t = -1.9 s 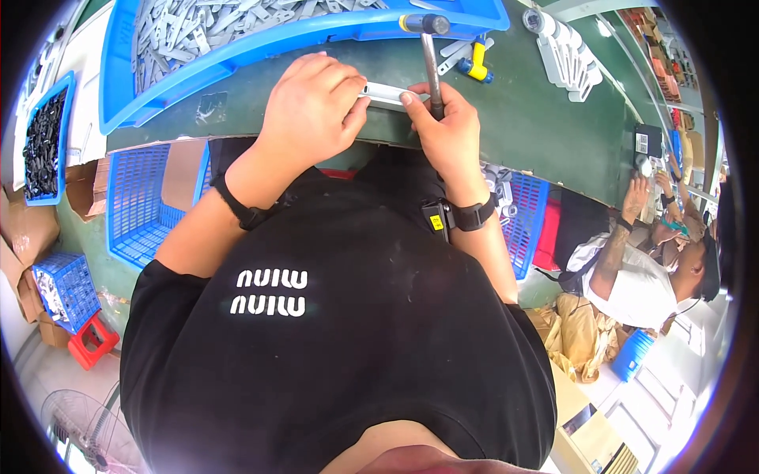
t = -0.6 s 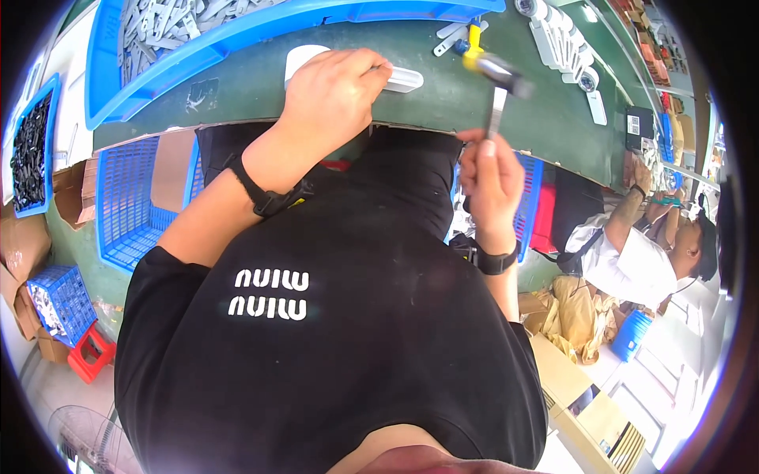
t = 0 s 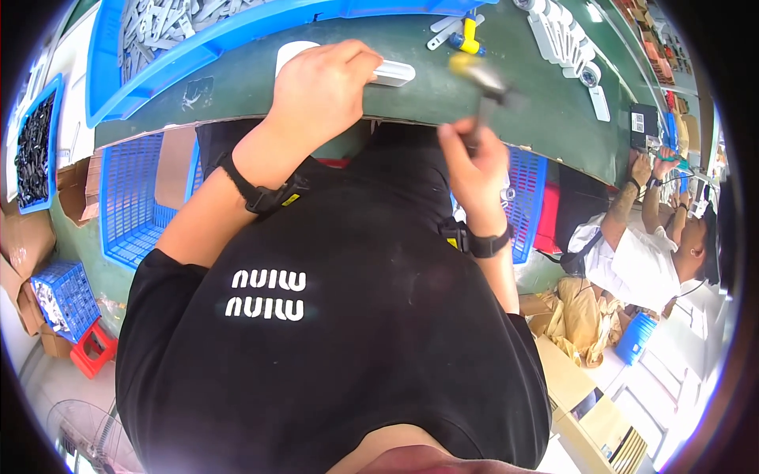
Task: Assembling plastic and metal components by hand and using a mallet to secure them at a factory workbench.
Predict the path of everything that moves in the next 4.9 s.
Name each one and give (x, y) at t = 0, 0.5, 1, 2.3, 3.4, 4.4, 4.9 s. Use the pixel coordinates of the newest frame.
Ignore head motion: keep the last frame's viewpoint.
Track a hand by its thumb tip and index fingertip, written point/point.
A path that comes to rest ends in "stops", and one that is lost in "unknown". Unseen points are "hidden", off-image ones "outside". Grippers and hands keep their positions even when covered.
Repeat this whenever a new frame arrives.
mallet with yellow and black head: (485, 97) (480, 87) (462, 81) (529, 78) (450, 75) (384, 80) (389, 67)
white handheld fan: (379, 71) (368, 43) (380, 53) (397, 55) (396, 61) (407, 58) (403, 59)
gray cover strip: (394, 69) (379, 63) (364, 59) (367, 60) (356, 69) (341, 72) (346, 71)
left hand: (365, 74)/(375, 65) (359, 97)/(391, 89) (341, 73)/(351, 60) (354, 76)/(358, 61) (364, 81)/(352, 43) (356, 79)/(332, 27) (358, 82)/(332, 28)
right hand: (436, 131)/(443, 141) (449, 132)/(450, 143) (444, 130)/(446, 143) (457, 115)/(455, 126) (417, 119)/(428, 130) (391, 128)/(408, 127) (412, 118)/(421, 114)

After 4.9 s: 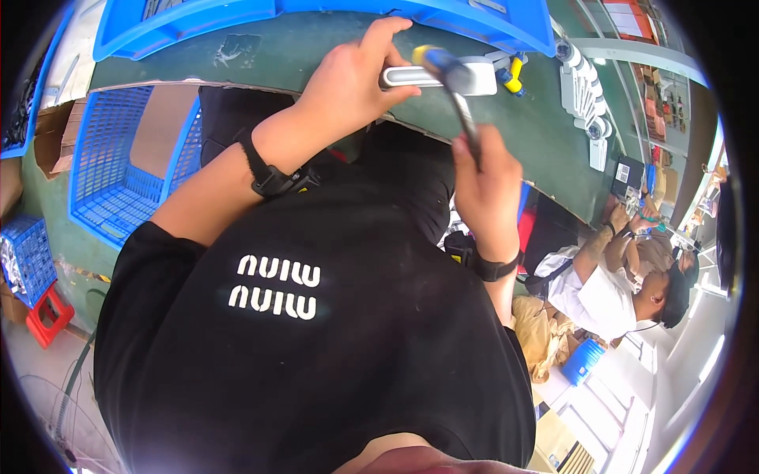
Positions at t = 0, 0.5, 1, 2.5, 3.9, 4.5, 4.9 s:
mallet with yellow and black head: (452, 88) (557, 163) (491, 104) (528, 104) (513, 88) (451, 79) (456, 76)
white handheld fan: (451, 77) (453, 77) (443, 73) (356, 59) (403, 78) stops
gray cover strip: (407, 76) (423, 78) (422, 75) hidden hidden hidden hidden
gray cover strip: hidden hidden hidden hidden (428, 103) (400, 116) (401, 113)
left hand: (413, 90)/(409, 29) (418, 92)/(418, 36) (415, 90)/(408, 66) outside (399, 82)/(404, 73) stops
right hand: (459, 142)/(468, 140) (481, 152)/(483, 150) (480, 141)/(480, 143) (486, 129)/(483, 122) (461, 108)/(455, 108) (435, 118)/(437, 114) (436, 117)/(439, 115)

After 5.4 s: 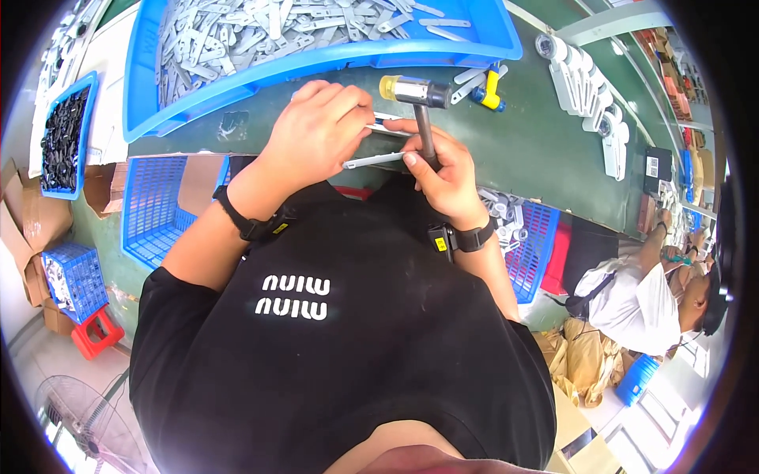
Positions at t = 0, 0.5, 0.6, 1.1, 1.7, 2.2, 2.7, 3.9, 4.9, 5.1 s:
mallet with yellow and black head: (420, 109) (493, 95) (500, 94) (477, 86) (446, 69) (440, 82) (431, 74) (502, 154) (497, 161) (488, 152)
white handheld fan: (378, 121) (382, 126) (381, 124) (365, 118) (363, 123) (384, 127) (387, 123) (386, 118) (390, 119) (388, 140)
gray cover strip: (374, 159) (407, 134) (426, 123) (401, 120) (385, 125) (390, 125) (392, 124) (397, 124) (402, 125) (393, 119)
left hand: (363, 131)/(367, 123) (373, 136)/(368, 124) (375, 136)/(369, 125) (362, 131)/(370, 95) (371, 133)/(366, 86) (368, 135)/(361, 123) (367, 132)/(372, 121) (374, 127)/(368, 123) (372, 129)/(379, 113) (366, 143)/(396, 134)
right hand: (408, 157)/(407, 155) (444, 135)/(437, 136) (452, 129)/(445, 128) (435, 127)/(431, 126) (418, 126)/(420, 131) (417, 129)/(418, 128) (410, 126)/(413, 125) (455, 176)/(460, 190) (446, 187)/(455, 200) (448, 191)/(456, 201)

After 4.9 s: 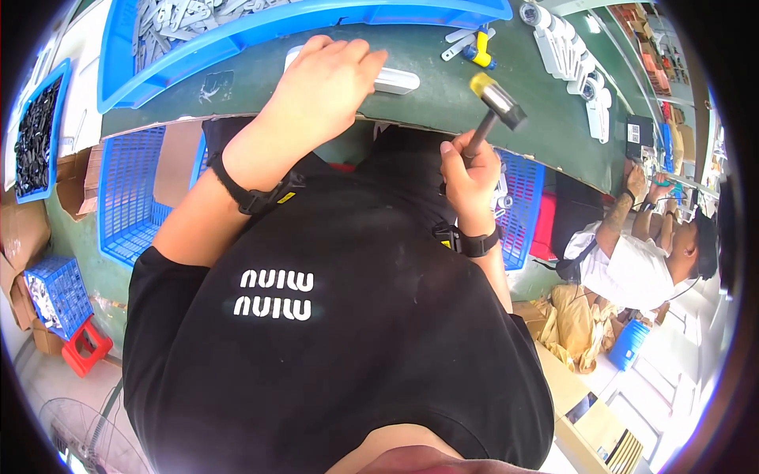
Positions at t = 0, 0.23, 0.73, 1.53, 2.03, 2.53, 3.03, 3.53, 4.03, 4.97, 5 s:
mallet with yellow and black head: (491, 115) (480, 109) (481, 85) (423, 60) (518, 87) (406, 74) (535, 108) (426, 75) (468, 72) (474, 92) (480, 91)
white handheld fan: (379, 78) (379, 99) (385, 58) (380, 59) (386, 60) (374, 66) (387, 63) (384, 64) (387, 63) (292, 111) (268, 124)
gray cover strip: (396, 78) (387, 73) (368, 62) (369, 63) (362, 70) (350, 76) (359, 74) (358, 75) (358, 74) hidden hidden
left hand: (365, 84)/(373, 67) (360, 97)/(391, 88) (349, 79)/(351, 68) (354, 83)/(354, 71) (360, 83)/(355, 69) (358, 85)/(347, 44) (362, 85)/(351, 49) (365, 83)/(351, 53) (362, 83)/(345, 46) (239, 117)/(250, 98) (212, 128)/(222, 109)
right hand: (441, 143)/(451, 156) (442, 149)/(451, 158) (451, 135)/(455, 142) (429, 128)/(434, 132) (445, 119)/(450, 126) (423, 123)/(438, 126) (446, 126)/(451, 131) (426, 120)/(442, 122) (414, 114)/(427, 117) (470, 119)/(478, 123) (480, 116)/(488, 119)

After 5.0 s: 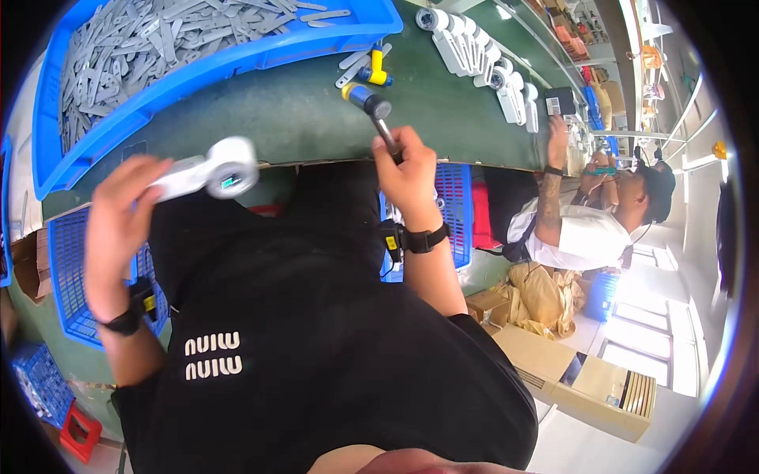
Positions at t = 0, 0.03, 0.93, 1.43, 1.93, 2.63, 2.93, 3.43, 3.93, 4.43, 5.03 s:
mallet with yellow and black head: (375, 114) (381, 111) (407, 116) (418, 118) (304, 90) (281, 85) (301, 101) (380, 71) (378, 71) (366, 46) (338, 45)
white handheld fan: (204, 173) (185, 189) (136, 256) hidden hidden hidden hidden hidden hidden hidden hidden
white handheld fan: hidden hidden (474, 70) (395, 106) (259, 107) (256, 109) (270, 113) (250, 118) (250, 118) (259, 115) (265, 114)
gray cover strip: hidden hidden hidden hidden hidden hidden hidden hidden (235, 68) (286, 109) (284, 107)
left hand: (158, 188)/(164, 167) (136, 203)/(142, 182) (126, 261)/(125, 262) (125, 241)/(125, 240) (56, 390)/(60, 377) (379, 405)/(371, 394) (231, 152)/(171, 188) (198, 43)/(200, 17) (196, 85)/(198, 55) (271, 120)/(266, 87) (271, 122)/(258, 107)
right hand: (375, 142)/(384, 144) (385, 136)/(393, 138) (468, 97)/(474, 97) (440, 144)/(439, 126) (323, 122)/(312, 96) (301, 116)/(300, 93) (308, 116)/(307, 82) (346, 122)/(337, 103) (334, 120)/(326, 99) (320, 94)/(318, 95) (308, 98)/(310, 101)

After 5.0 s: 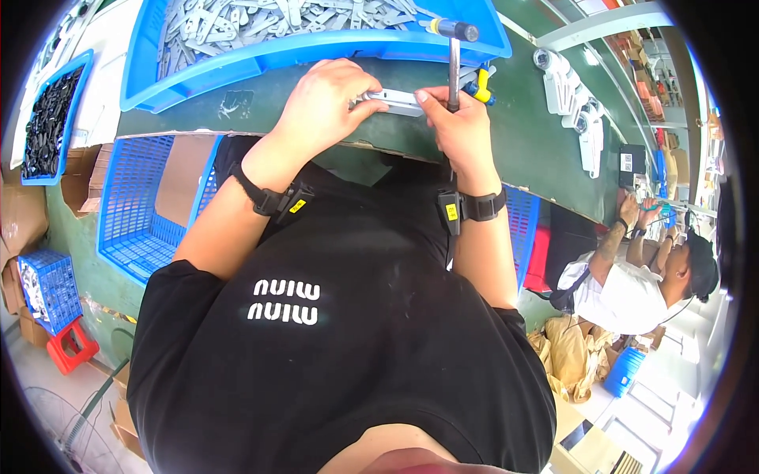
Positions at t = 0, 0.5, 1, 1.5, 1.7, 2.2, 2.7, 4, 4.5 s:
mallet with yellow and black head: (454, 55) (447, 56) (427, 67) (420, 64) (417, 62) (415, 74) (509, 131) (500, 118) (488, 106)
white handheld fan: (375, 100) (378, 101) (384, 103) (383, 102) (385, 99) (399, 109) (399, 106) (404, 106) (397, 100)
gray cover strip: (396, 97) (397, 100) (398, 102) (396, 100) (396, 98) (408, 108) (413, 106) (396, 115) (382, 98)
left hand: (382, 107)/(373, 90) (383, 108)/(371, 94) (384, 110)/(371, 99) (381, 110)/(369, 98) (380, 106)/(368, 97) (391, 120)/(391, 108) (389, 111)/(389, 105) (376, 131)/(403, 129) (369, 113)/(372, 96)
right hand: (419, 96)/(419, 100) (418, 100)/(422, 101) (417, 102)/(422, 101) (415, 99)/(424, 104) (416, 96)/(425, 105) (414, 105)/(424, 113) (468, 171)/(467, 148) (479, 165)/(472, 144) (466, 163)/(462, 136)

